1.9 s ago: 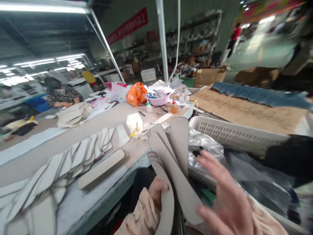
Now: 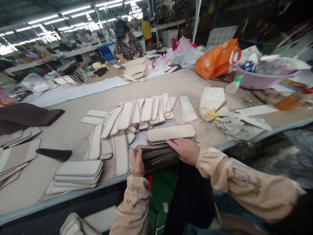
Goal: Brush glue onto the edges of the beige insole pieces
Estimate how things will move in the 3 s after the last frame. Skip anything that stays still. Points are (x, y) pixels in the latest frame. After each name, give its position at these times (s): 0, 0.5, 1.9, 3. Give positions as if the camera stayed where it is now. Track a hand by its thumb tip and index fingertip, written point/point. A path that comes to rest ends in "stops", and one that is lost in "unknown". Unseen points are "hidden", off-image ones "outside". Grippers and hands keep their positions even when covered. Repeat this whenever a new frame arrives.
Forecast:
stack of beige insole pieces: (157, 155) (164, 152) (174, 152) (172, 130)
left hand: (137, 150)/(139, 150) (149, 156)/(147, 148) (157, 162)/(154, 150) unknown
right hand: (178, 153)/(167, 142) (186, 153)/(177, 140) (191, 152)/(199, 139) (186, 126)/(189, 119)

